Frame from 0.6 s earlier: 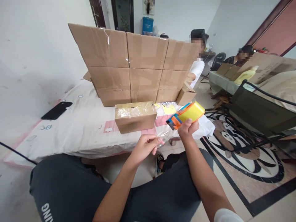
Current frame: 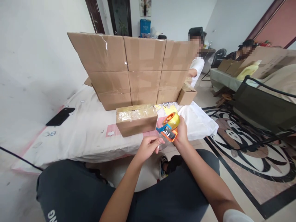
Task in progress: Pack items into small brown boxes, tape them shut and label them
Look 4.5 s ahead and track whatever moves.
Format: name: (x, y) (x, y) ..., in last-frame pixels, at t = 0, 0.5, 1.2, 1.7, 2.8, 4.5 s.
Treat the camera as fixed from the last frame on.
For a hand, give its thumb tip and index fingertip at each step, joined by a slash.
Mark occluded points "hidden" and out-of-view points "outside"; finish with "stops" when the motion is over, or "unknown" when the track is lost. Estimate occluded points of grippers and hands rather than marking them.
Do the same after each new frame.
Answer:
orange and blue tape dispenser with yellow tape roll: (169, 127) (170, 126) (172, 128) (169, 124) (178, 120) hidden
left hand: (163, 139)/(164, 146) (163, 139)/(163, 146) (164, 140)/(163, 148) (169, 138)/(171, 140) (163, 140)/(165, 146) (154, 137)/(155, 130)
right hand: (179, 116)/(175, 117) (182, 115)/(176, 116) (186, 116)/(180, 117) (176, 112)/(174, 114) (196, 113)/(185, 115) unknown

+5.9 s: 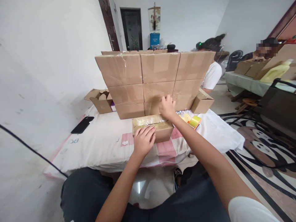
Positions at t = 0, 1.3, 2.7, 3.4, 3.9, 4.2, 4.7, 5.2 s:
small brown taped cardboard box: (153, 128) (140, 124) stops
left hand: (154, 135)/(157, 130) (138, 130)/(142, 126) stops
right hand: (162, 108)/(162, 103) (169, 113)/(167, 114) (166, 124)/(165, 123) (172, 116)/(169, 114) (170, 116)/(171, 117) (171, 130)/(172, 127) (165, 123)/(163, 120) (161, 123)/(161, 123)

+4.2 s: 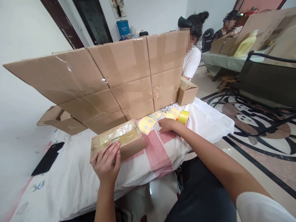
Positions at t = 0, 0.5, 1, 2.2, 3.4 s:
small brown taped cardboard box: (118, 142) (118, 143) (117, 142) (109, 147) (107, 146)
left hand: (117, 151)/(120, 144) (118, 151)/(121, 145) (117, 151)/(120, 145) (136, 154)/(121, 153) (131, 151)/(126, 152)
right hand: (160, 132)/(161, 128) (152, 126)/(148, 123) (146, 129)/(146, 130) (143, 155)/(137, 136) (132, 151)/(136, 141)

